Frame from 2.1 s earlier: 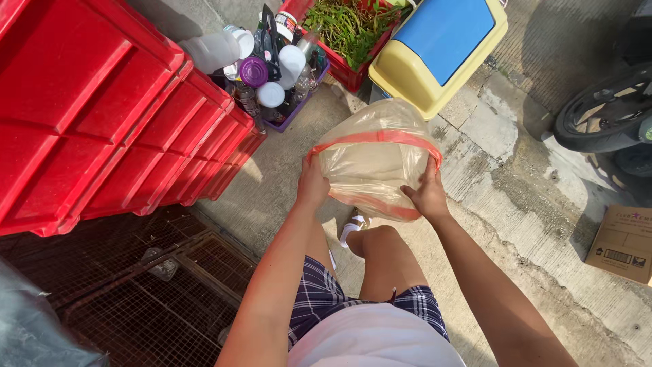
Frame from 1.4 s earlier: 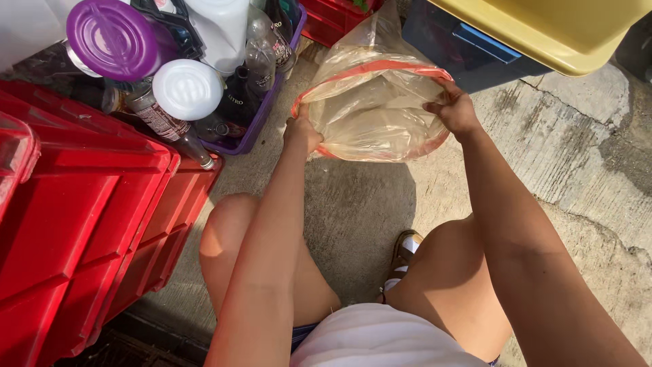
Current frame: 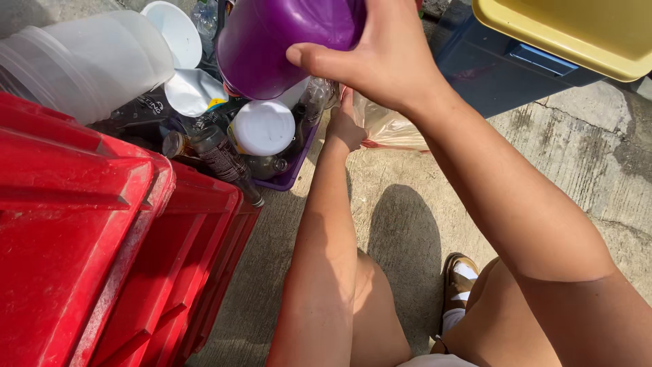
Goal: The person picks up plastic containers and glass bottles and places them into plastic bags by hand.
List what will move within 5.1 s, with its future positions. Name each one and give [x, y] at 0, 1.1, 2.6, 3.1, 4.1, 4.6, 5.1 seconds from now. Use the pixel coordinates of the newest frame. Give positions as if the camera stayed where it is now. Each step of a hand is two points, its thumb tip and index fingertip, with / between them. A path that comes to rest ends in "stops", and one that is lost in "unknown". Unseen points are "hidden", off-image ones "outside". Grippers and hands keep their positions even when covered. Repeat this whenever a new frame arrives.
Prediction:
clear plastic bag with orange rim: [392, 127] [382, 96] [371, 152] [374, 110] [376, 84] [369, 126] [386, 132]
purple plastic bottle: hidden [414, 117] [371, 133] stops
black plastic hanger: [242, 48] [242, 48] [230, 15] outside outside outside [396, 137]
left hand: [363, 135]/[347, 87] [361, 129]/[341, 71] [353, 117]/[327, 73] [352, 107]/[340, 76] [345, 104]/[318, 64] [353, 105]/[337, 54] [373, 121]/[391, 47]

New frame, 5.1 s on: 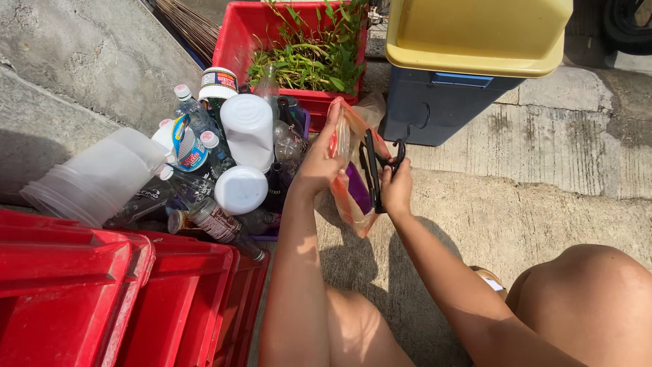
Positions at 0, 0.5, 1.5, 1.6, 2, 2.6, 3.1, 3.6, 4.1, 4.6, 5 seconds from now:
clear plastic bag with orange rim: [354, 168] [382, 156] [374, 153] [358, 157] [349, 135] [352, 151] [351, 163] [337, 176] [344, 127] [339, 158] [334, 157]
black plastic hanger: [375, 168] [386, 149] hidden hidden hidden hidden hidden hidden hidden hidden hidden
blue and white noodle cup with peeled lid: [183, 146] [183, 146] [183, 146] [183, 146] [179, 140] [378, 174] [355, 174] hidden hidden hidden hidden
black and white noodle cup: [218, 85] [218, 85] [218, 85] [218, 85] [218, 85] [218, 85] [218, 85] [209, 88] [203, 84] [357, 138] [312, 171]
left hand: [341, 162]/[337, 100] [346, 163]/[341, 100] [327, 152]/[310, 115] [325, 151]/[311, 120] [325, 149]/[321, 141] [326, 168]/[310, 118] [322, 164]/[301, 119] [314, 169]/[301, 128] [323, 159]/[324, 150] [311, 153]/[306, 110] [297, 159]/[286, 119]
right hand: [387, 166]/[392, 162] [372, 170]/[384, 150] [288, 130]/[282, 118] [221, 136]/[205, 110] [193, 124]/[188, 124] [389, 131]/[386, 120] [355, 163]/[343, 152] [220, 113]/[203, 69] [209, 100]/[211, 54] [383, 120]/[361, 123] [316, 100]/[314, 89]

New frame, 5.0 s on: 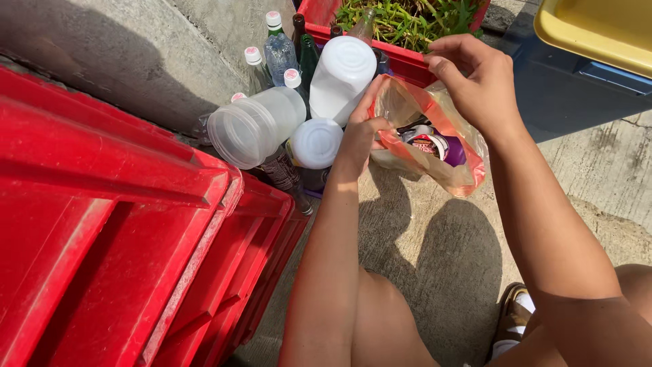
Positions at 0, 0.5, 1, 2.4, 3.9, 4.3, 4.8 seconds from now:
clear plastic bag with orange rim: [426, 138] [422, 144] [455, 145] [432, 149] [434, 139] [451, 138] [447, 140]
white plastic jug: [341, 76] [357, 50] [490, 124] [457, 154] stops
stack of clear plastic tubs: [255, 126] [255, 126] [255, 126] [452, 76] hidden hidden hidden
clear plastic soda bottle: [372, 111] [372, 111] [372, 111] [372, 111] [372, 111] [368, 113] [517, 106]
left hand: [386, 128]/[385, 80] [396, 141]/[397, 101] [421, 140]/[434, 80] [391, 135]/[387, 94] [394, 143]/[391, 119] [406, 160]/[406, 142] [414, 141]/[406, 87]
right hand: [433, 68]/[432, 53] [366, 58]/outside [472, 145]/[514, 98] [507, 84]/[502, 63] [345, 79]/[349, 52] [365, 114]/[371, 84] [548, 105]/[564, 72]

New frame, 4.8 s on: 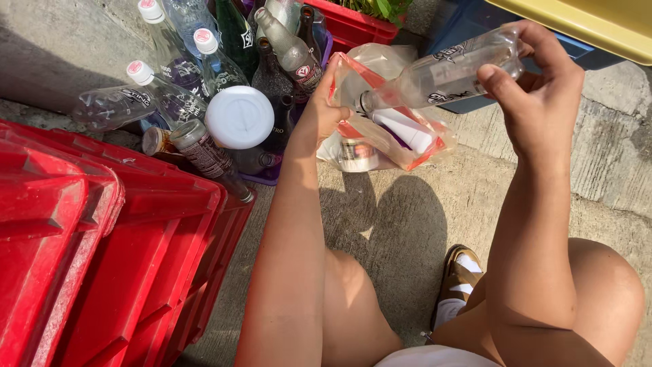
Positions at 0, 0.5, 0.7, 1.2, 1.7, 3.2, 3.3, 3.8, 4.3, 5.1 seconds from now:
clear plastic bag with orange rim: [385, 110] [380, 122] [390, 104] [382, 127] [408, 122] [446, 131] [445, 140] [430, 157] [447, 130] [420, 119]
white bleach bottle with green cap: [239, 117] [239, 117] [239, 117] [435, 49] [394, 124] [410, 187] stops
left hand: [353, 113]/[339, 52] [352, 110]/[359, 57] [337, 114]/[338, 77] [339, 108]/[345, 67] [379, 121]/[425, 46] [376, 130]/[381, 91] [402, 153]/[402, 131] [416, 143]/[377, 145] [390, 47]/[394, 60] [371, 62]/[385, 78]
right hand: [478, 72]/[494, 33] [388, 91]/[389, 77] [269, 148]/[242, 86] [455, 86]/[466, 24] [383, 144]/[400, 101] [535, 94]/[528, 91] [526, 112]/[522, 110] [490, 150]/[501, 134] [531, 107]/[525, 106] [515, 156]/[519, 137]

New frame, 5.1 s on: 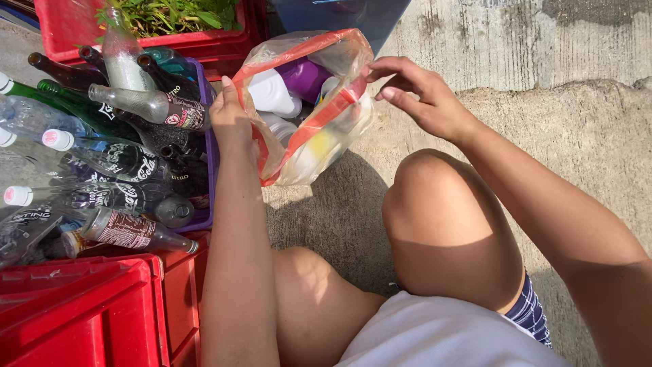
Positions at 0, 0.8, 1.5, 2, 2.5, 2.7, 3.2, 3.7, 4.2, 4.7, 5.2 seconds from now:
clear plastic bag with orange rim: [306, 107] [243, 118] [248, 124] [249, 132] [235, 115] [228, 118] [232, 109] [228, 109] [187, 125] [208, 116] [208, 116]
small brown coffee bottle: [76, 243] [76, 243] hidden hidden [245, 128] stops
clear Sting plastic bottle: [25, 229] [25, 229] [25, 229] [25, 229] [25, 229] [16, 203] outside [228, 97] [225, 115] [223, 131] [223, 131]
blue Care plastic bottle: [69, 228] [69, 228] [69, 228] [69, 228] [69, 228] [69, 228] [69, 228] [69, 228] [69, 228] [3, 215] outside
left hand: [227, 79]/[251, 86] [195, 109]/[215, 105] [206, 120]/[224, 119] [192, 116]/[210, 107] [189, 121]/[210, 122] [188, 125]/[209, 126] [182, 118]/[201, 113] [174, 109]/[196, 100] [137, 136]/[162, 134] [180, 134]/[182, 133] [160, 121]/[155, 123]
right hand: [399, 105]/[395, 85] [93, 205]/[85, 182] [100, 243]/[73, 234] unknown

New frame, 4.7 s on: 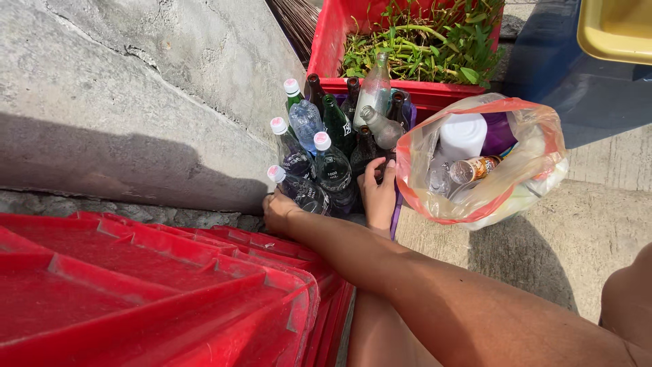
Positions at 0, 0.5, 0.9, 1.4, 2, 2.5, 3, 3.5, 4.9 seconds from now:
blue Care plastic bottle: [272, 190] [257, 146] [518, 92] [473, 170] [469, 157] stops
bluish water bottle with blue cap: [306, 122] [306, 122] [306, 122] [306, 122] [339, 116] [370, 110] [424, 56] outside outside
left hand: [388, 163]/[384, 162] [388, 148]/[368, 148] [414, 177]/[384, 175] [405, 163]/[387, 165] [304, 178]/[321, 166] [402, 101]/[363, 85] [513, 44]/[488, 1] [446, 37]/outside outside
right hand: [272, 222]/[275, 213] [288, 169]/[248, 101] [569, 120]/[574, 33] [490, 180]/[453, 150] [294, 139]/[279, 111] [419, 85]/[413, 79] outside outside outside

